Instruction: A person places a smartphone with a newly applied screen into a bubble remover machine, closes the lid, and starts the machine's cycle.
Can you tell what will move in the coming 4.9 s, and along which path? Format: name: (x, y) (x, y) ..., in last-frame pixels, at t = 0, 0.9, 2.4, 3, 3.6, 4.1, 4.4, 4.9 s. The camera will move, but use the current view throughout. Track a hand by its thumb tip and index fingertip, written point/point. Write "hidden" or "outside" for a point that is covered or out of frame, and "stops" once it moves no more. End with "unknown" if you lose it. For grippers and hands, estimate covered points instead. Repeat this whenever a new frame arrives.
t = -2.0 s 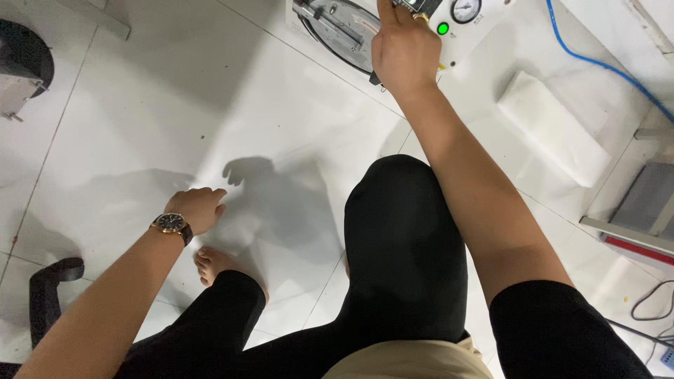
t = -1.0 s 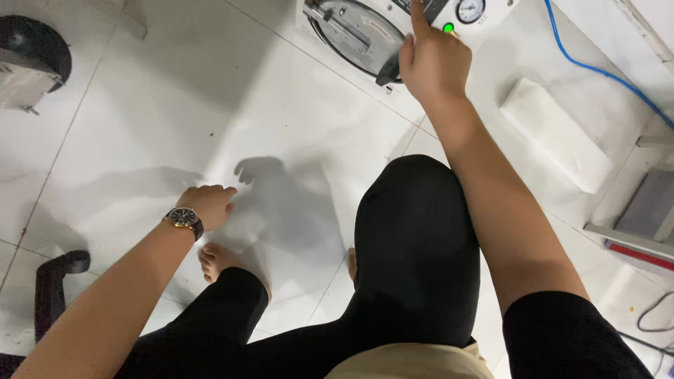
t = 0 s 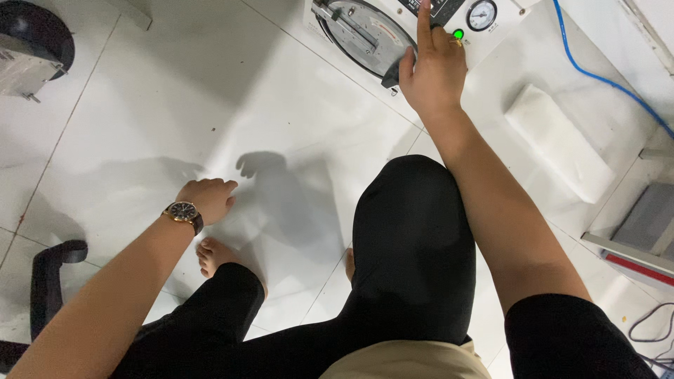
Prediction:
left hand: (231, 201)/(228, 199) (225, 205)/(219, 204) (232, 200)/(227, 197) (233, 199)/(227, 196) (231, 199)/(228, 195) (232, 200)/(234, 187) stops
right hand: (410, 54)/(426, 7) (419, 67)/(422, 30) (452, 64)/(452, 75) (451, 64)/(451, 73) (449, 62)/(453, 72) (381, 156)/(388, 174) (378, 155)/(385, 171) (379, 143)/(374, 153)

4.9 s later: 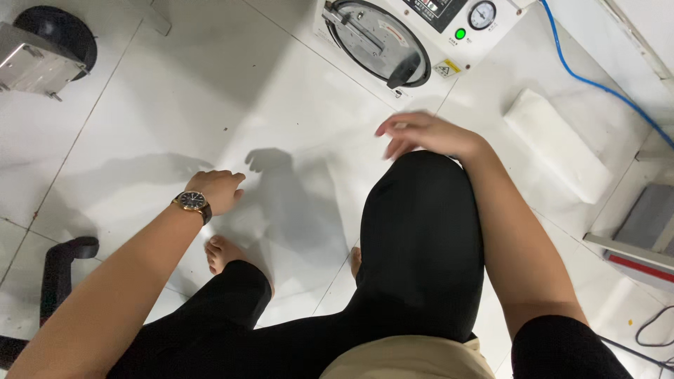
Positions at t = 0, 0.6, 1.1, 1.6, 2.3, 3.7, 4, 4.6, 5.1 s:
right hand: (387, 133)/(381, 144) (384, 178)/(367, 163) (362, 161)/(353, 161) (350, 153)/(345, 152) (338, 154)/(335, 156) (342, 152)/(338, 155) stops

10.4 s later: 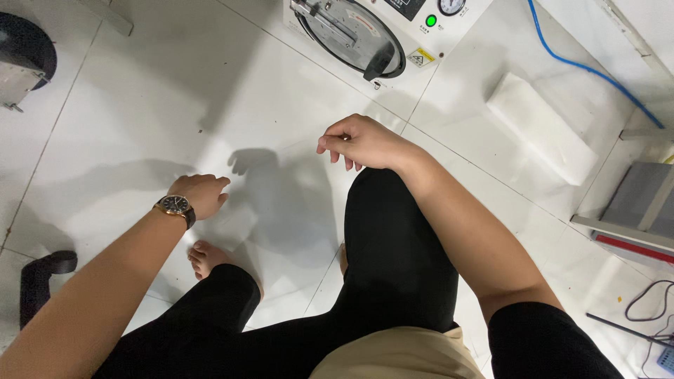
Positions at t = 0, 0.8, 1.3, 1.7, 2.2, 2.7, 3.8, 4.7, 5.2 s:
left hand: (224, 198)/(227, 188) (223, 196)/(226, 187) (223, 197)/(225, 186) (219, 202)/(221, 191) (216, 206)/(216, 197) (219, 202)/(221, 191) stops

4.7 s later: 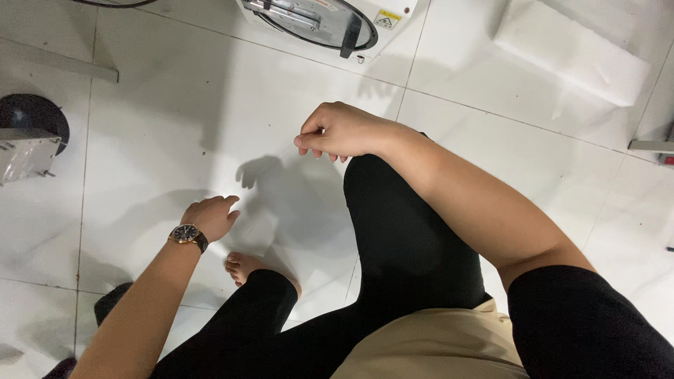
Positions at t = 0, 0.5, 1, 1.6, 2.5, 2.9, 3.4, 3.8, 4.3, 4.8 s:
left hand: (234, 216)/(236, 204) (234, 215)/(236, 203) (231, 217)/(235, 202) (225, 224)/(235, 206) (228, 225)/(237, 207) (227, 224)/(237, 205) (226, 225)/(237, 206) (228, 224)/(238, 205) (213, 239)/(219, 218) (161, 289)/(166, 262)
right hand: (306, 148)/(305, 159) (306, 148)/(306, 160) (303, 148)/(303, 160) (296, 147)/(297, 158) (298, 145)/(293, 151) (301, 144)/(299, 154) (301, 145)/(302, 157) (305, 144)/(306, 158) (260, 154)/(265, 168) (121, 221)/(144, 226)

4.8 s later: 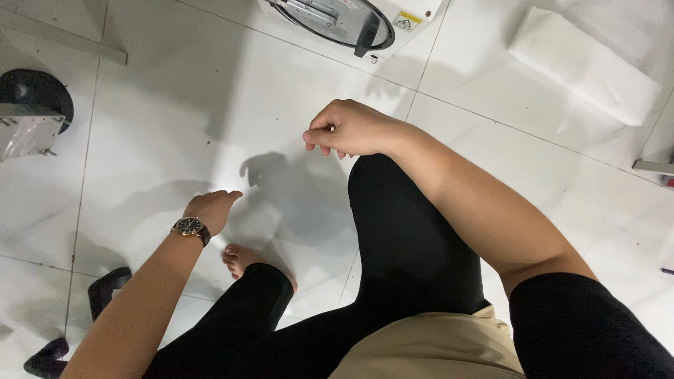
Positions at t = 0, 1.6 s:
left hand: (222, 215)/(239, 200) outside
right hand: (314, 143)/(314, 157) (374, 367)/(389, 376)

